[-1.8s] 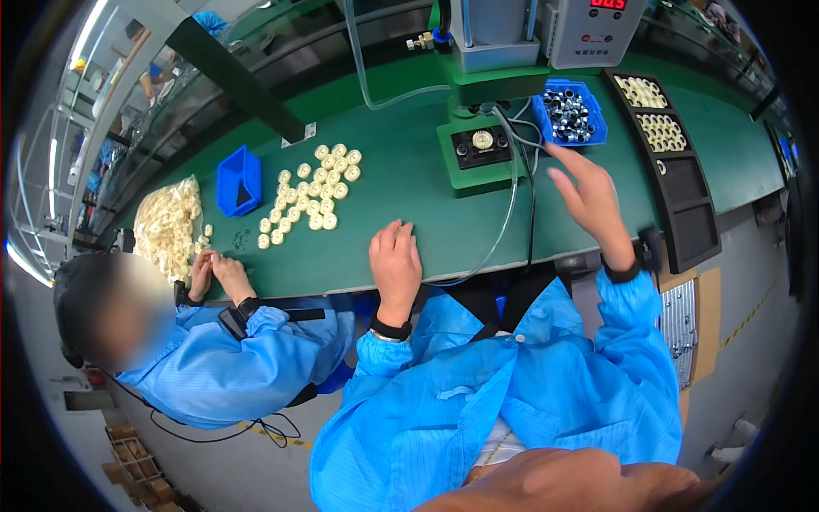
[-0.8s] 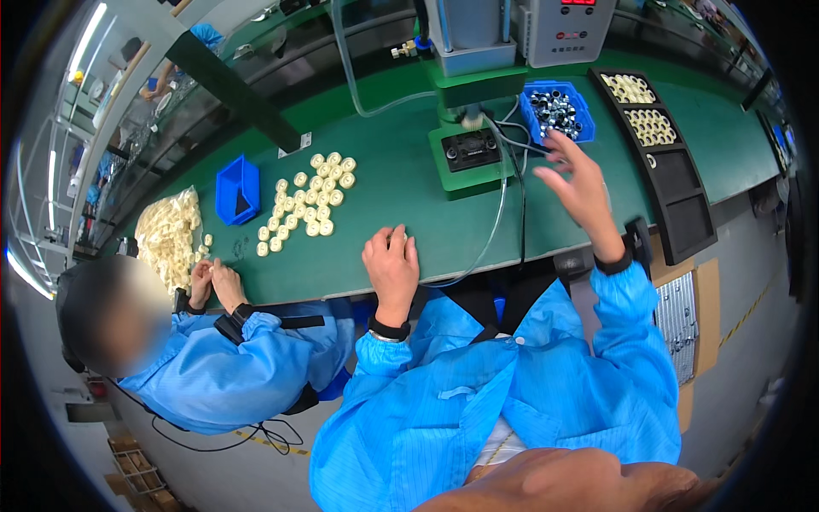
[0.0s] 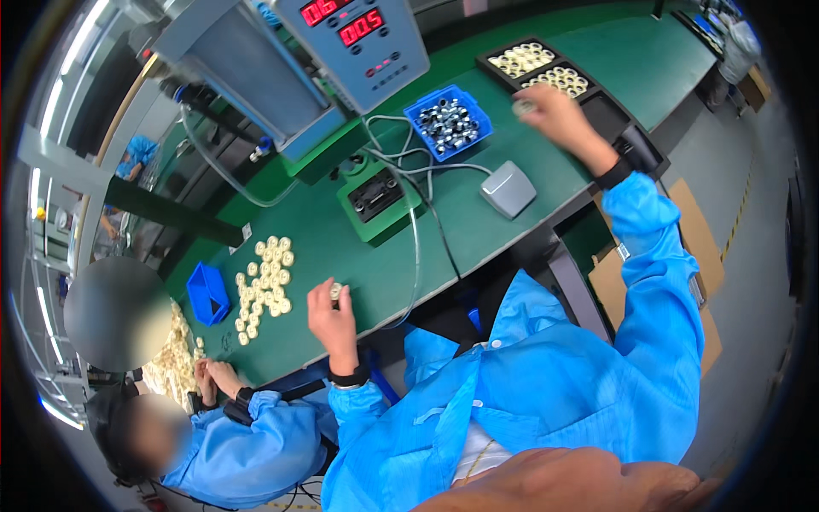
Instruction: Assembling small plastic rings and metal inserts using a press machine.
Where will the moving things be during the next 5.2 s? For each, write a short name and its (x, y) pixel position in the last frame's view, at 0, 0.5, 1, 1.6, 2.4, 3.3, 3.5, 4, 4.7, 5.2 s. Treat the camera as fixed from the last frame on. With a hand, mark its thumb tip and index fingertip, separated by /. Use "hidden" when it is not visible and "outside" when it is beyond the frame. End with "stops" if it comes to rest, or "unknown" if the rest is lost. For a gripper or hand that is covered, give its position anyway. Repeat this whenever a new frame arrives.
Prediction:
cream plastic ring: (523, 109) (576, 117) hidden hidden (574, 117) stops
cream plastic ring: (335, 292) (351, 213) (372, 186) (377, 186) (377, 186) (377, 186) (377, 186) (377, 186) (432, 126) (589, 109)
cream plastic ring: hidden hidden hidden hidden hidden hidden hidden hidden (336, 271) (368, 189)
small metal insert: hidden hidden hidden (455, 123) (367, 163) hidden hidden hidden hidden hidden
left hand: (344, 289)/(331, 280) (362, 219)/(348, 201) (379, 193)/(367, 177) (363, 228)/(339, 202) (344, 295)/(330, 277) (354, 296)/(341, 285) (355, 293)/(342, 285) (356, 293)/(342, 289) (343, 275)/(334, 269) (377, 196)/(361, 181)
right hand: (527, 115)/(519, 95) (583, 114)/(575, 83) (543, 126)/(535, 93) (460, 121)/(456, 118) (370, 172)/(363, 143) (502, 208)/(499, 172) (498, 211)/(495, 169) (493, 205)/(490, 161) (425, 147)/(425, 127) (591, 112)/(593, 103)

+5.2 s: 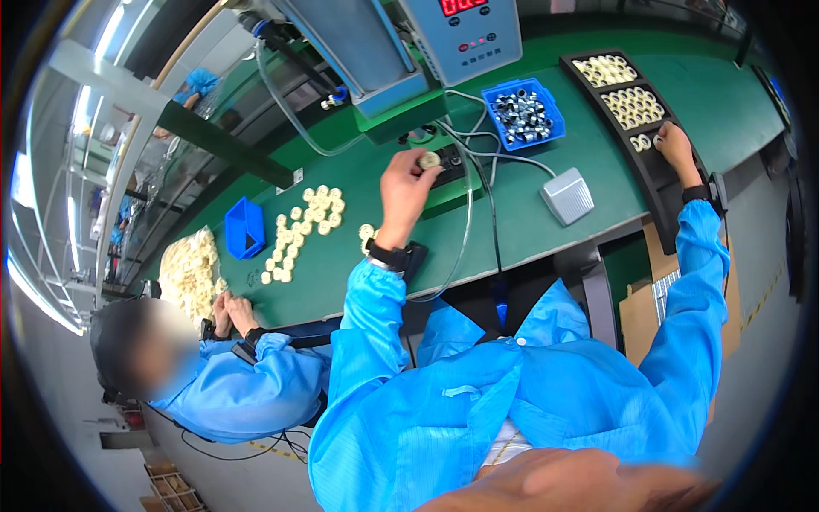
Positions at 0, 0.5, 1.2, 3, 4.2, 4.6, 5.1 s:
cream plastic ring: (430, 161) (435, 162) (439, 161) (439, 161) (624, 104) (661, 139) (660, 139)
cream plastic ring: (369, 253) (369, 253) (369, 253) (369, 253) (369, 253) (376, 248) (426, 171)
left hand: (437, 170)/(425, 152) (439, 170)/(429, 154) (380, 246)/(365, 227) (386, 262)/(369, 249) (379, 255)/(368, 244) (377, 256)/(365, 243) (437, 177)/(423, 160)
right hand: (660, 143)/(664, 135) (588, 121)/(584, 104) (532, 117)/(526, 117) (555, 214)/(567, 170) (621, 108)/(623, 94) (666, 140)/(664, 131) (637, 126)/(638, 102)

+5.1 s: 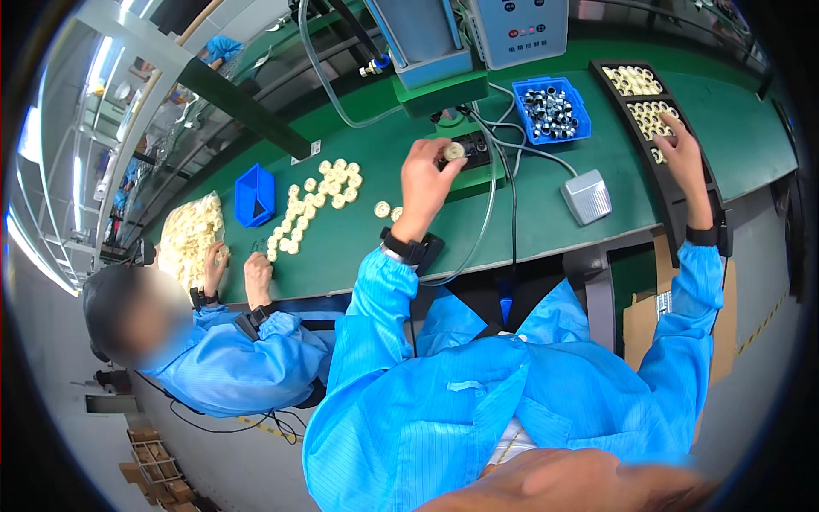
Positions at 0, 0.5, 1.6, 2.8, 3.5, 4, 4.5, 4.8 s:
cream plastic ring: (453, 152) (462, 141) (441, 145) (441, 145) (441, 145) (441, 145) (500, 138) (657, 138)
left hand: (460, 162)/(448, 143) (466, 152)/(454, 137) (431, 207)/(416, 170) (399, 248)/(379, 234) (397, 247)/(379, 233) (411, 228)/(393, 208) (415, 229)/(399, 208) (408, 232)/(392, 210)
right hand: (659, 139)/(662, 115) (576, 136)/(571, 115) (537, 115)/(539, 106) (579, 184)/(585, 159) (571, 216)/(588, 172) (490, 154)/(500, 102) (501, 156)/(497, 123) (651, 150)/(652, 128)

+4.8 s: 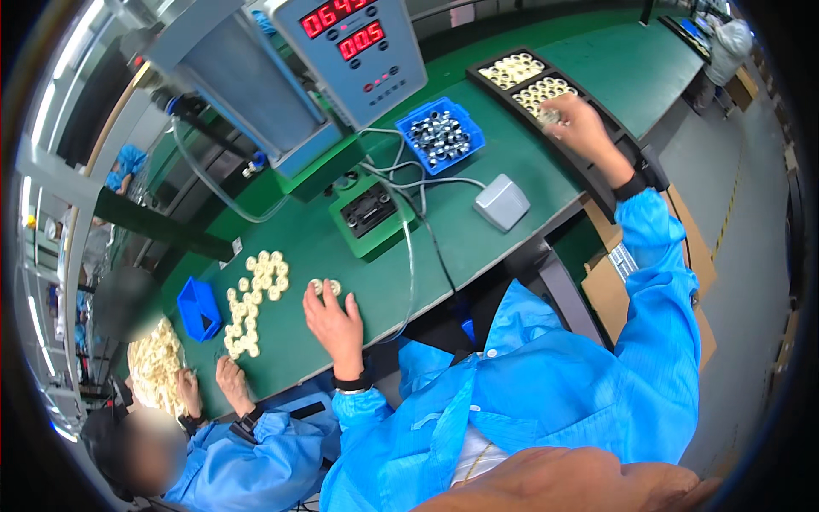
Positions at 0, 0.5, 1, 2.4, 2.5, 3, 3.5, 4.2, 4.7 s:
cream plastic ring: (550, 118) (585, 112) stops
cream plastic ring: (333, 288) (337, 294) (352, 217) (360, 206) (360, 205) (360, 208) (342, 218) stops
small metal insert: hidden hidden hidden hidden hidden (440, 117) (446, 120) (351, 176) (355, 173)
left hand: (349, 298)/(326, 282) (340, 305)/(327, 286) (367, 220)/(347, 205) (374, 200)/(371, 187) (373, 201)/(373, 189) (367, 206)/(372, 190) (356, 256)/(343, 223) (357, 308)/(325, 289) (355, 306)/(330, 294)
right hand: (551, 128)/(545, 107) (592, 114)/(587, 109) (525, 110)/(517, 91) (429, 132)/(426, 127) (429, 134)/(424, 132) (443, 126)/(440, 114) (449, 128)/(441, 118) (358, 185)/(350, 159) (356, 180)/(353, 159)

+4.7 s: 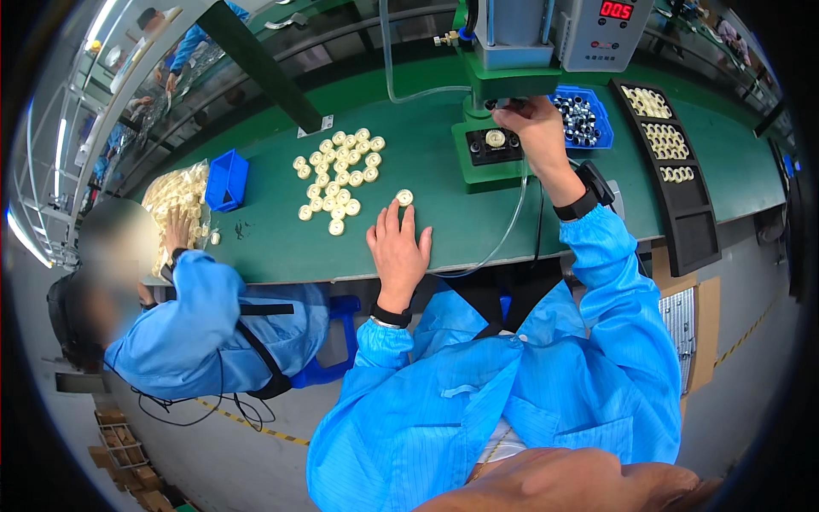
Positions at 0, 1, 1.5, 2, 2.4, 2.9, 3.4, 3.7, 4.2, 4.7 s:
cream plastic ring: (495, 138) (495, 138) (495, 138) (509, 112) (625, 124) (694, 176) (690, 179) (692, 179) stops
cream plastic ring: (404, 197) (404, 197) (407, 203) (420, 217) (418, 219) (412, 217) (417, 180) (463, 140) (486, 137) (489, 139)
left hand: (426, 231)/(408, 208) (423, 230)/(407, 205) (420, 220)/(413, 198) (422, 223)/(421, 209) (417, 226)/(414, 211) (407, 226)/(407, 207) (414, 190)/(413, 169) (463, 149)/(456, 128) (488, 149)/(482, 130) (493, 149)/(490, 131)
right hand: (498, 113)/(503, 94) (581, 215)/(594, 178) (577, 204)/(592, 168) (488, 125)/(493, 103) (612, 133)/(613, 115) (695, 178)/(694, 174) (689, 182)/(691, 177) (686, 167)/(691, 156) (593, 127)/(592, 110) (568, 122)/(568, 108)

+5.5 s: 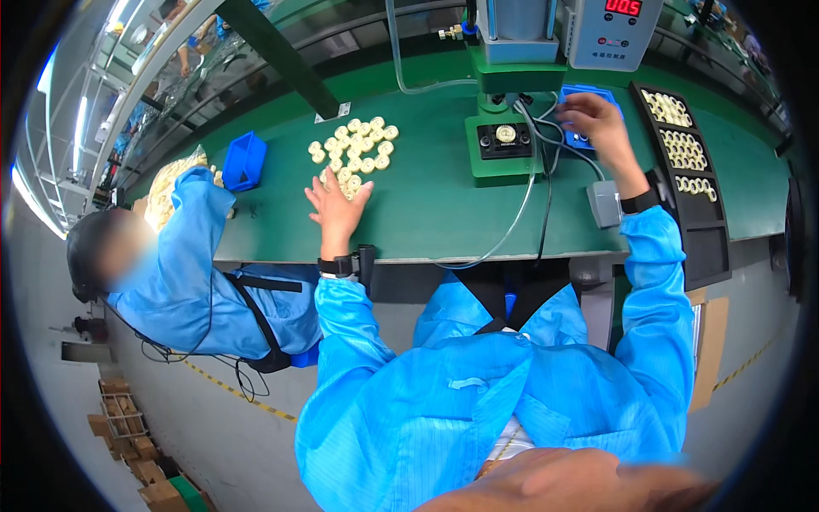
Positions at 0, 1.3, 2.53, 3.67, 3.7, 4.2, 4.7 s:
cream plastic ring: (505, 133) (505, 133) (504, 110) hidden hidden hidden (683, 199)
cream plastic ring: hidden (434, 204) (413, 207) (426, 162) (436, 160) (502, 134) (498, 132)
bunch of cream plastic rings: (343, 183) (410, 187) (403, 186) stops
left hand: (370, 188)/(328, 169) (439, 209)/(421, 184) (418, 212)/(409, 196) (434, 173)/(423, 152) (443, 170)/(432, 146) (507, 143)/(498, 127) (505, 143)/(496, 125)
right hand: (567, 114)/(565, 99) (587, 199)/(601, 172) (496, 119)/(504, 105) (662, 185)/(667, 161) (651, 183)/(654, 159) (603, 138)/(602, 119) (586, 129)/(582, 120)

